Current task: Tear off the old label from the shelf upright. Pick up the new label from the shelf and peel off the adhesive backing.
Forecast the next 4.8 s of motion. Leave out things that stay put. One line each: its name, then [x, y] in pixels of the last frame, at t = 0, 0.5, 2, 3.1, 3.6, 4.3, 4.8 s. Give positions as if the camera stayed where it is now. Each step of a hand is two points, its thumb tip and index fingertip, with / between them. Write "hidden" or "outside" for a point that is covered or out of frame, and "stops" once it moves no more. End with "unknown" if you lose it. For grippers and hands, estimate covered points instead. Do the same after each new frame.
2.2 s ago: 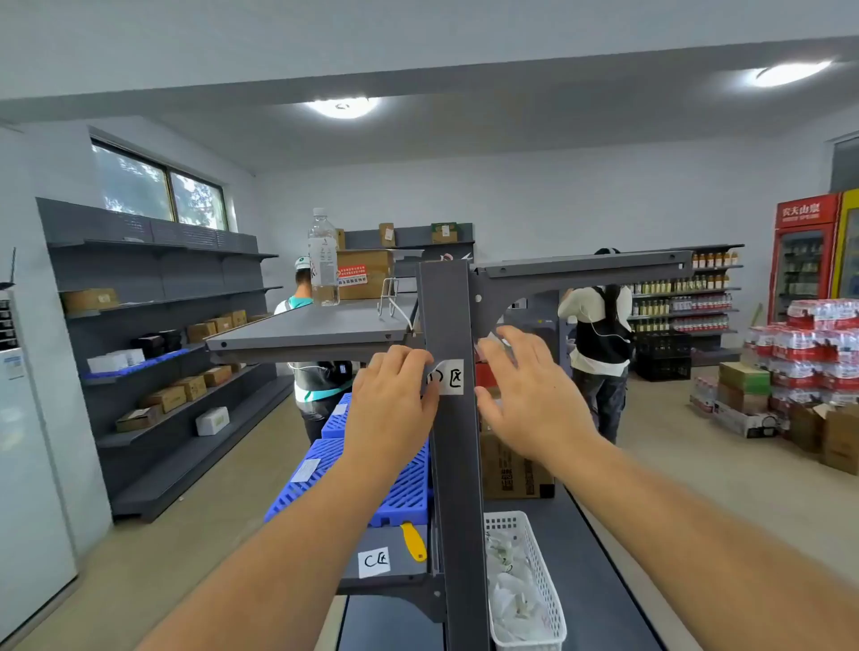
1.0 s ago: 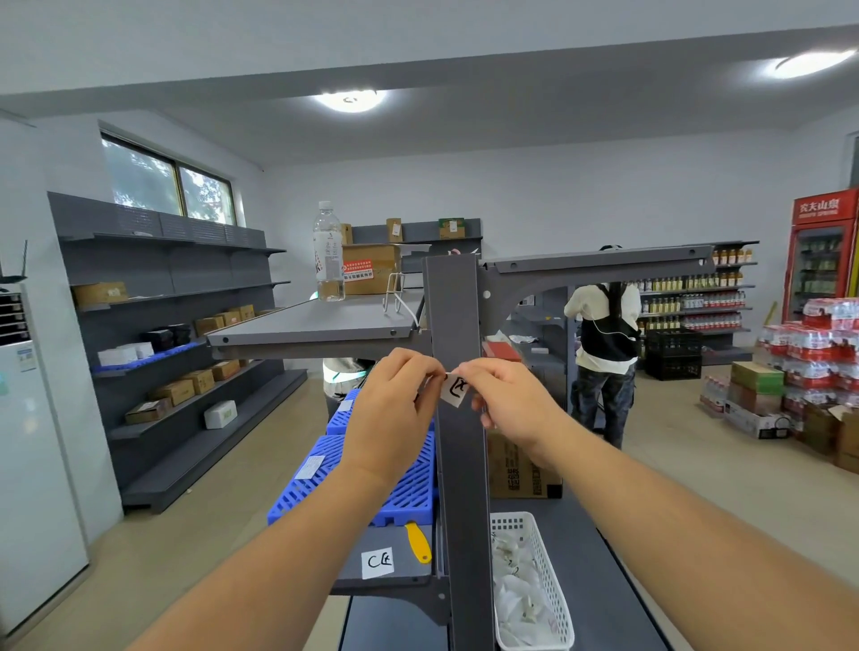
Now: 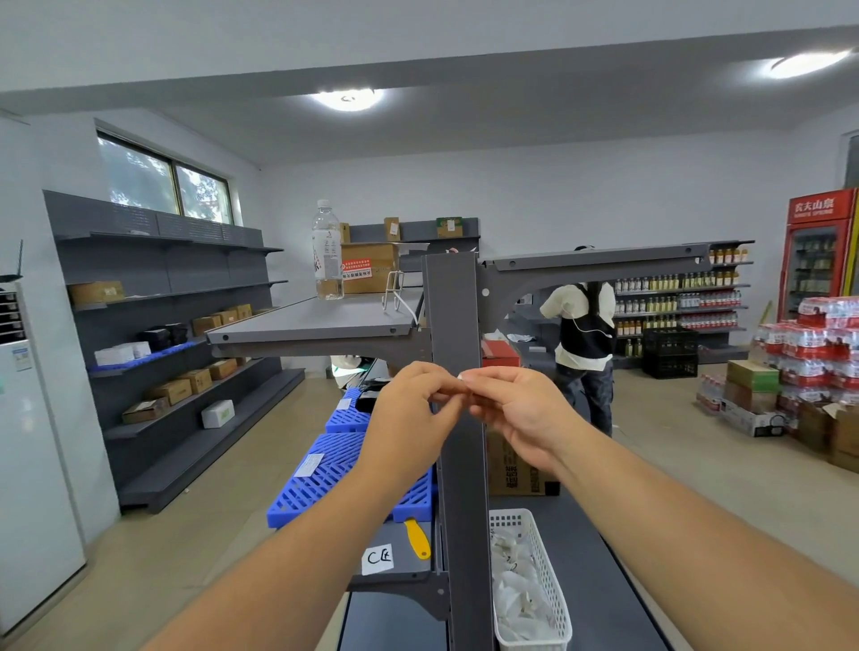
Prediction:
old white paper label: [460, 387] [473, 399] hidden hidden hidden hidden hidden
new white label marked C区: [377, 558] [377, 558] [377, 558] [385, 554] [402, 522] [437, 454] [432, 461]
left hand: [459, 395]/[466, 390] [465, 387]/[468, 393] [367, 477]/[378, 462] [371, 571]/[376, 560] [396, 511]/[396, 513] [418, 470]/[429, 446] [428, 441]/[436, 452]
right hand: [465, 380]/[455, 380] [471, 390]/[462, 399] [518, 515]/[508, 518] [516, 504]/[509, 516] [505, 467]/[496, 476] [446, 446]/[451, 468] [458, 445]/[447, 456]

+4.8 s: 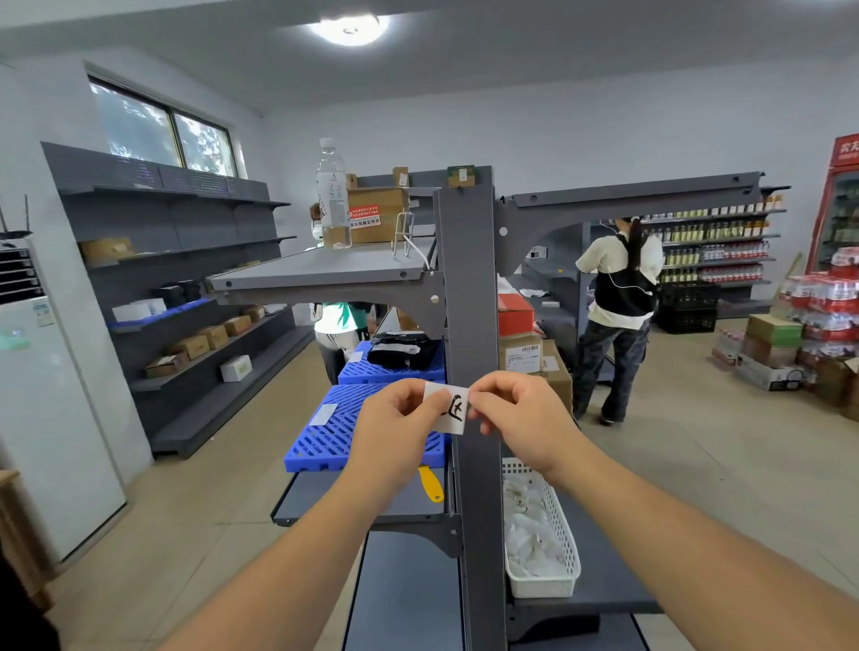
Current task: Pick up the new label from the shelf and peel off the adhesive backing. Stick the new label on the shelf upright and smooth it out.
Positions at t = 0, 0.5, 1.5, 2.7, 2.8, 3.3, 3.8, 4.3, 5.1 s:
new white label marked C区: [446, 408] [449, 407] [465, 415] [452, 401] [449, 403] [431, 410] [421, 418] [428, 413] [471, 362]
white backing paper: hidden hidden hidden [544, 428] [561, 457] hidden hidden hidden hidden
left hand: [442, 389]/[450, 399] [446, 389]/[453, 397] [463, 396]/[475, 399] [422, 396]/[436, 403] [418, 397]/[431, 407] [400, 405]/[410, 416] [390, 412]/[402, 420] [398, 406]/[410, 414] [447, 369]/[465, 371]
right hand: [472, 393]/[462, 404] [477, 386]/[469, 398] [469, 392]/[462, 401] [565, 429]/[569, 446] [575, 455]/[586, 467] [540, 488]/[556, 493] [533, 481]/[541, 491] [533, 456]/[533, 470] [459, 378]/[470, 380]

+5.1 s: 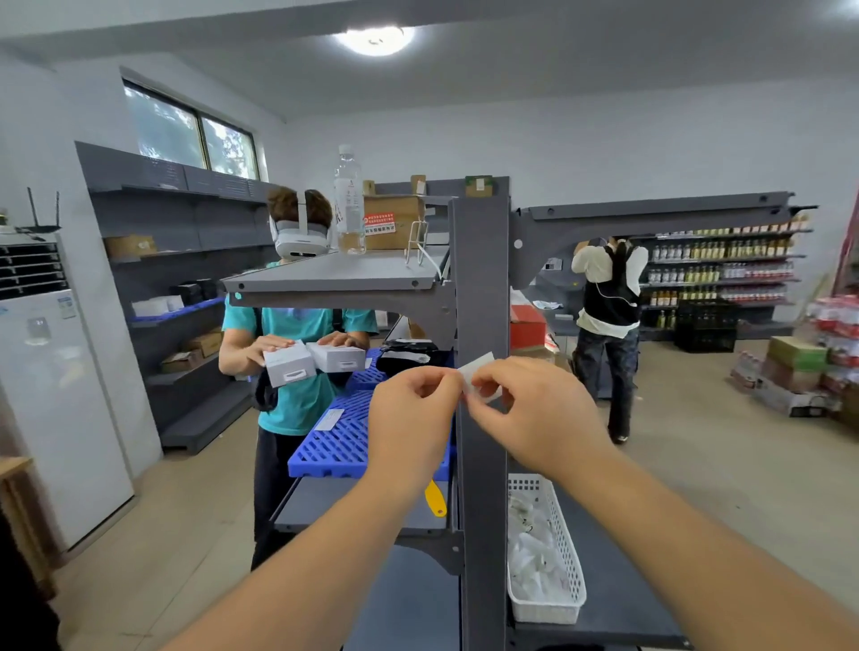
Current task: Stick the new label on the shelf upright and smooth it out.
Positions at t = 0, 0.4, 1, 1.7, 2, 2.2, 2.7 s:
new white label marked C区: [479, 376] [466, 361] [485, 329] [483, 327] [489, 321] [479, 318] [484, 327]
left hand: [455, 382]/[473, 385] [458, 360]/[478, 360] [459, 333]/[459, 335] [470, 324]/[461, 335] [478, 352]/[485, 320] [504, 382]/[500, 322] [503, 425]/[500, 364]
right hand: [467, 392]/[477, 394] [478, 368]/[470, 372] [506, 321]/[499, 321] [504, 318]/[500, 322] [531, 322]/[524, 329] [539, 320]/[530, 327] [554, 325]/[545, 333]

